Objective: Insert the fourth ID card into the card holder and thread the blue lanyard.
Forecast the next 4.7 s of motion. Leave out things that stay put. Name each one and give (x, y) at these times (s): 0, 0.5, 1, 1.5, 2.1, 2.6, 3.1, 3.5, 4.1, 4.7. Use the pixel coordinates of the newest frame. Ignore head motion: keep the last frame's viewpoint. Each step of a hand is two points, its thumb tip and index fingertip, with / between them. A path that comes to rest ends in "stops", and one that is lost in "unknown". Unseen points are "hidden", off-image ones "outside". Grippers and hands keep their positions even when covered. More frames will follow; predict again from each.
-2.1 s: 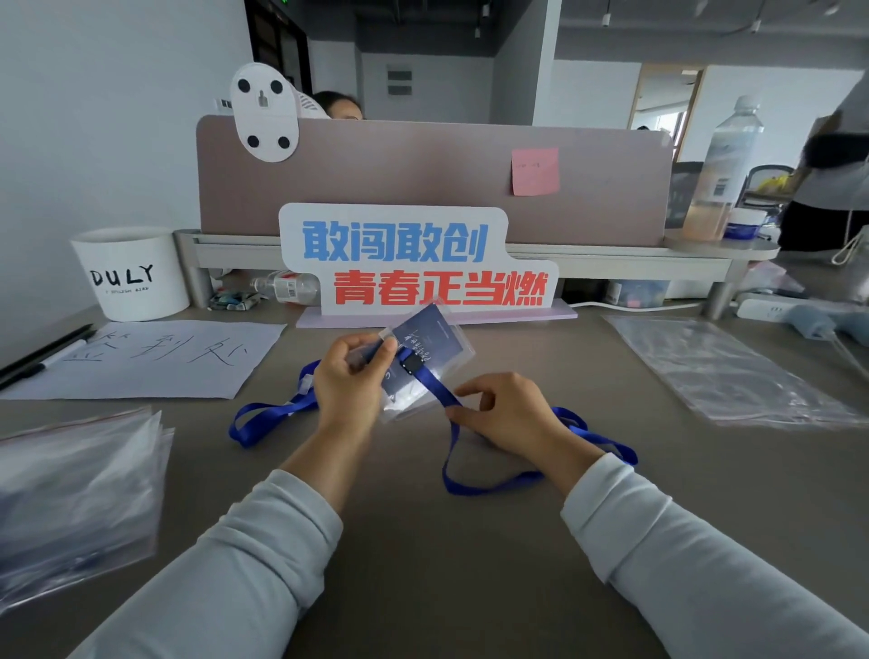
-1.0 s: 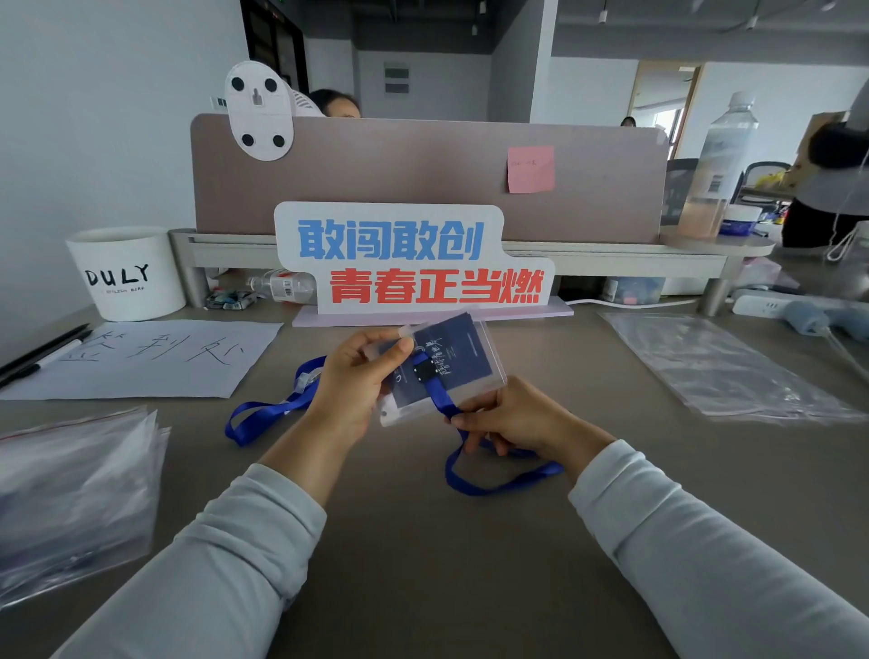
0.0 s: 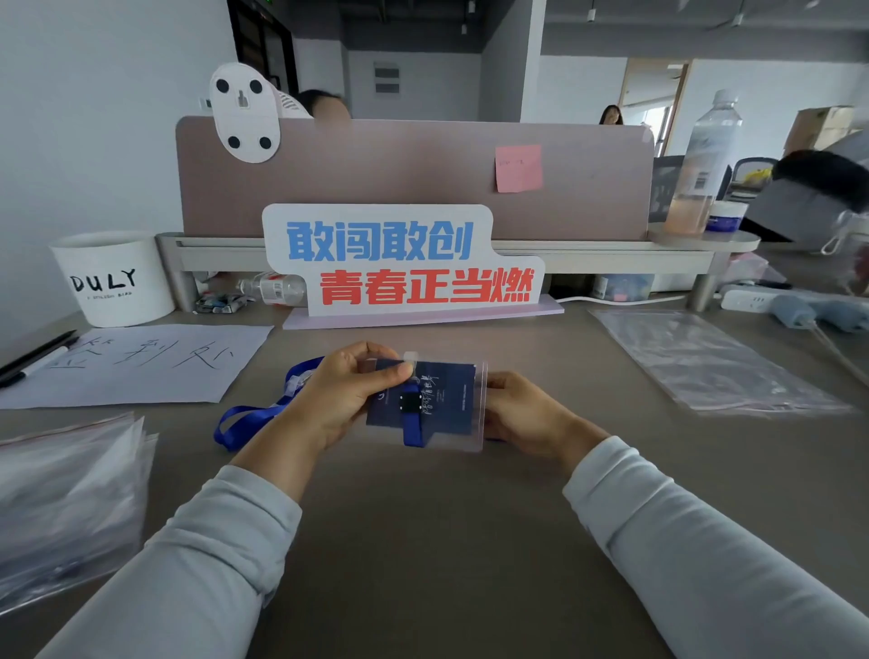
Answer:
blue ID card in clear holder with blue lanyard: (425, 402) (430, 435) (434, 453) (441, 452) (401, 387) (402, 374) (403, 364) (402, 367) (367, 338) (383, 332)
left hand: (409, 371)/(399, 360) (425, 397)/(416, 386) (433, 417)/(424, 399) (443, 413)/(430, 402) (387, 358)/(372, 356) (379, 355)/(372, 351) (377, 345)/(386, 352) (392, 355)/(382, 355) (362, 329)/(354, 326) (384, 324)/(383, 313)
right hand: (454, 392)/(435, 392) (465, 389)/(446, 373) (452, 388)/(452, 359) (452, 360)/(454, 331) (423, 397)/(420, 368) (422, 413)/(404, 383) (425, 407)/(405, 376) (421, 413)/(399, 384) (447, 381)/(443, 392) (431, 406)/(435, 405)

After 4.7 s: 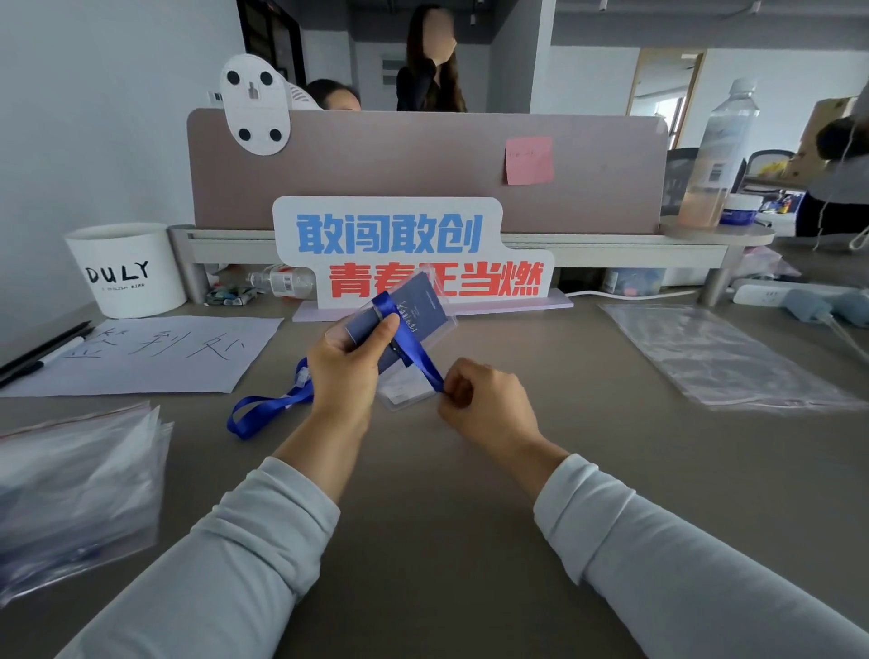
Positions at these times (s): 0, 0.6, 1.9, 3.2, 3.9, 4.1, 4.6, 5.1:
blue ID card in clear holder with blue lanyard: (394, 323) (386, 321) (427, 357) (422, 412) (409, 374) (403, 364) (411, 349) (481, 345)
left hand: (395, 316)/(393, 304) (374, 309)/(365, 311) (409, 338)/(419, 336) (416, 395)/(421, 385) (399, 366)/(389, 361) (390, 357)/(380, 355) (394, 343)/(394, 343) (459, 347)/(458, 347)
right hand: (440, 398)/(445, 397) (420, 378)/(440, 385) (458, 361)/(434, 371) (438, 374)/(419, 361) (421, 402)/(407, 375) (417, 406)/(409, 369) (441, 370)/(444, 374) (499, 362)/(513, 361)

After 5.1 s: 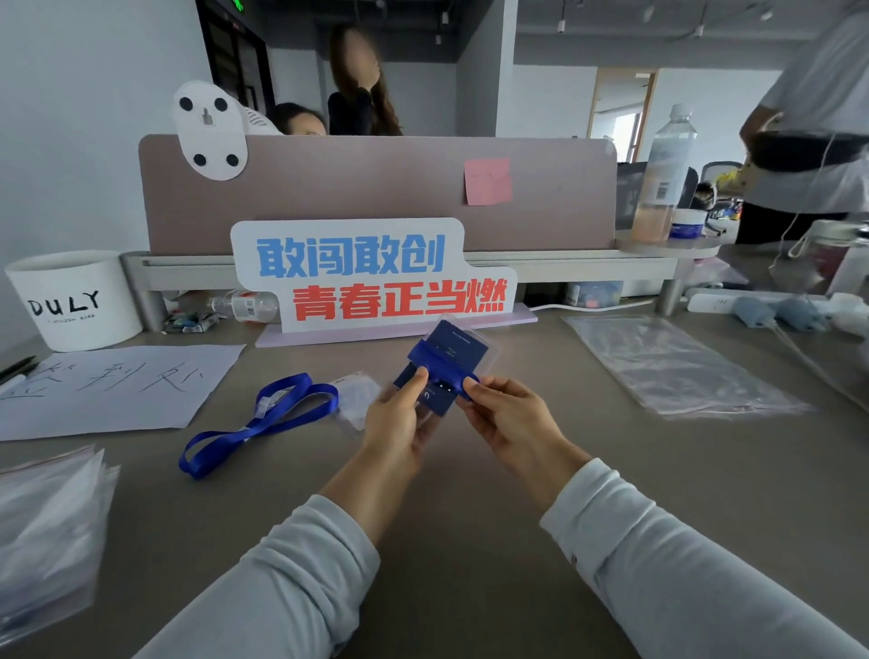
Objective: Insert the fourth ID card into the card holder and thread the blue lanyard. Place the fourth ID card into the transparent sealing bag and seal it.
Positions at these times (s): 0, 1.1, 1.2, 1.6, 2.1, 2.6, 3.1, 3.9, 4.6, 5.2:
blue ID card in clear holder with blue lanyard: (444, 367) (819, 386) (819, 383) (821, 384) (812, 387) (778, 413) (755, 415) (725, 398) stops
transparent sealing bag: (673, 365) (673, 365) (673, 365) (670, 356) (671, 357) (689, 358) (706, 368) (710, 381) (689, 376) (689, 377)
left hand: (422, 370)/(421, 369) (713, 407)/(703, 388) (717, 411)/(701, 390) (693, 396)/(692, 392) (677, 388)/(688, 376) (699, 412)/(709, 356) (732, 443)/(743, 390) (663, 436)/(680, 426) (682, 421)/(670, 427) (678, 416)/(672, 418)
right hand: (461, 383)/(475, 382) (827, 408)/(841, 414) (830, 407)/(840, 412) (832, 409)/(843, 410) (825, 408)/(829, 409) (798, 421)/(815, 419) (774, 411)/(757, 401) (753, 418)/(749, 425) (697, 420)/(700, 434) (714, 413)/(709, 427)

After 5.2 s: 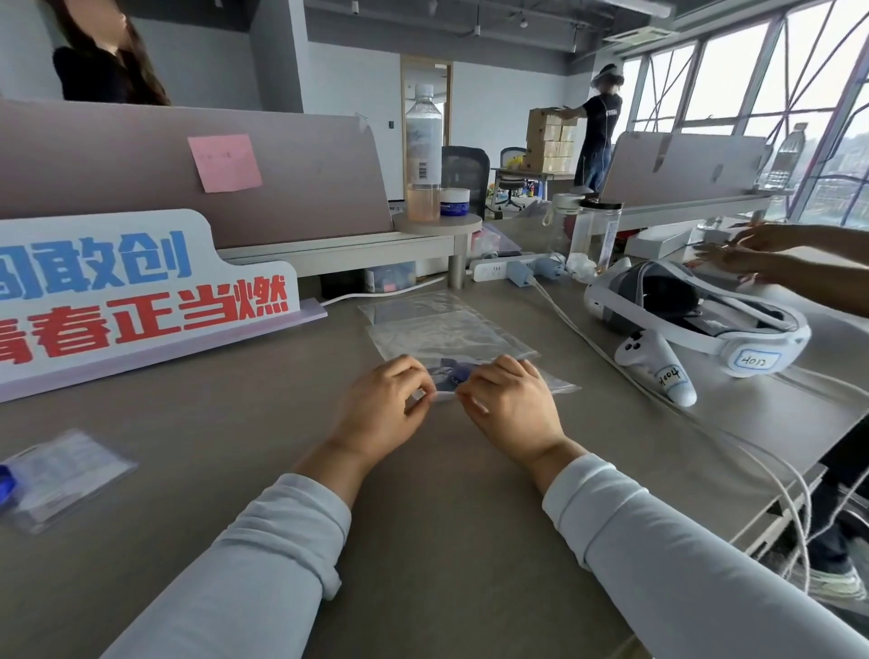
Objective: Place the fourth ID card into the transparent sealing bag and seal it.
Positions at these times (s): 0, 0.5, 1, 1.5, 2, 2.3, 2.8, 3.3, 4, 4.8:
blue ID card in clear holder with blue lanyard: (449, 375) (448, 375) (448, 377) (448, 377) (447, 379) (446, 385) (443, 388) (437, 384) (417, 384) (409, 384)
transparent sealing bag: (445, 353) (444, 354) (444, 355) (444, 355) (442, 357) (441, 355) (441, 358) (436, 357) (427, 367) (416, 367)
left hand: (433, 397)/(432, 398) (430, 398)/(435, 398) (431, 390)/(425, 395) (438, 392)/(434, 401) (439, 394)/(436, 403) (428, 384)/(423, 391) (420, 381)/(418, 391) (404, 379)/(400, 391) (372, 378)/(368, 388) (332, 395)/(335, 386)
right hand: (464, 385)/(465, 398) (458, 390)/(460, 399) (465, 385)/(467, 392) (460, 388)/(460, 396) (463, 390)/(462, 398) (467, 382)/(465, 391) (471, 380)/(471, 388) (476, 381)/(477, 390) (487, 385)/(498, 399) (506, 390)/(498, 385)

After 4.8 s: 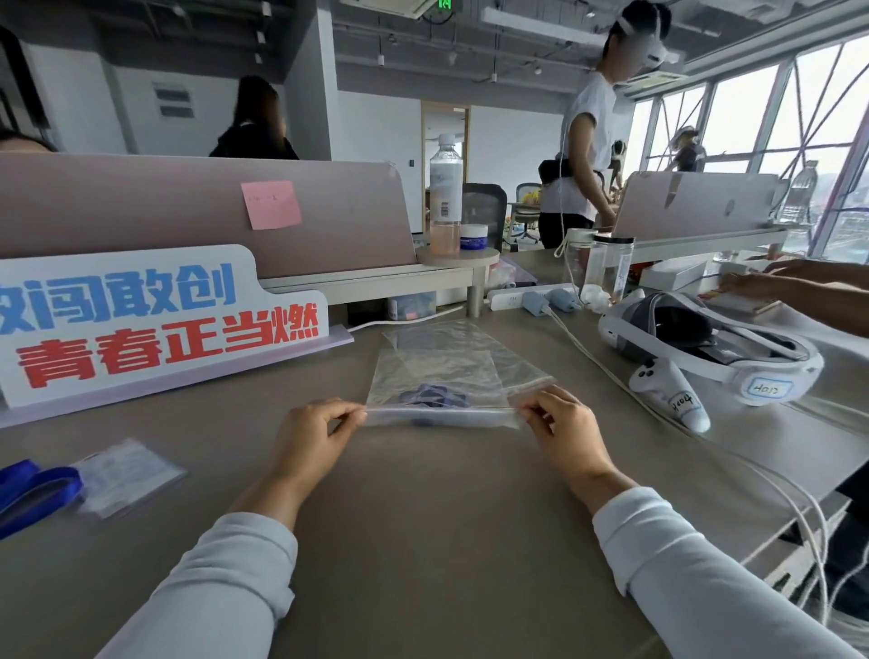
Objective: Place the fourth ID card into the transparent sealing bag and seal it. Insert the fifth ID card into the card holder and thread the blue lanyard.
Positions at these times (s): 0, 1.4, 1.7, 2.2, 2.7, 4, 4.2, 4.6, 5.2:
blue ID card in clear holder with blue lanyard: (433, 402) (421, 438) (419, 433) (422, 436) (425, 436) outside hidden hidden hidden
transparent sealing bag: (439, 389) (424, 410) (427, 413) (427, 412) (429, 423) outside hidden hidden hidden
left hand: (361, 412)/(364, 404) (362, 391)/(343, 377) (366, 407)/(361, 384) (362, 410)/(364, 398) (368, 411)/(340, 414) outside unknown
right hand: (523, 412)/(515, 407) (493, 391)/(491, 399) (498, 389)/(495, 395) (498, 401)/(499, 382) (481, 412)/(499, 395) outside outside outside outside

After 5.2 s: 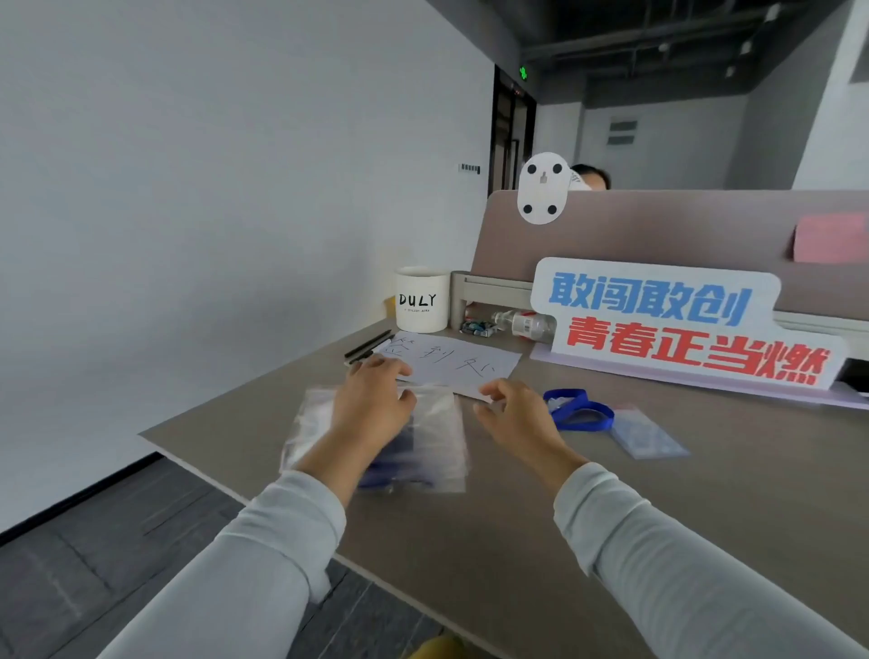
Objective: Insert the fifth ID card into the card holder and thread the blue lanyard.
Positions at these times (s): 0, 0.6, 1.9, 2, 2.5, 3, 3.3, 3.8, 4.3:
clear card holder with white card: (646, 433) (629, 442) (563, 385) (551, 368) (521, 360) (572, 378) (650, 383) (658, 394) (653, 396)
blue lanyard: (577, 410) (577, 410) (577, 410) (577, 410) (548, 429) (634, 451) (700, 466) (725, 489) (735, 500)
left hand: (404, 384)/(407, 363) (585, 425)/(596, 413) (549, 378)/(550, 373) (536, 367)/(539, 361) (512, 360)/(509, 347) (562, 371)/(561, 362) (644, 382)/(638, 361) (646, 387)/(639, 370) (635, 385)/(634, 375)
right hand: (478, 400)/(481, 390) (650, 429)/(647, 432) (632, 425)/(620, 417) (611, 422)/(600, 413) (561, 415)/(554, 414) (663, 431)/(661, 425) (741, 434)/(733, 427) (752, 412)/(747, 416) (738, 407)/(755, 420)

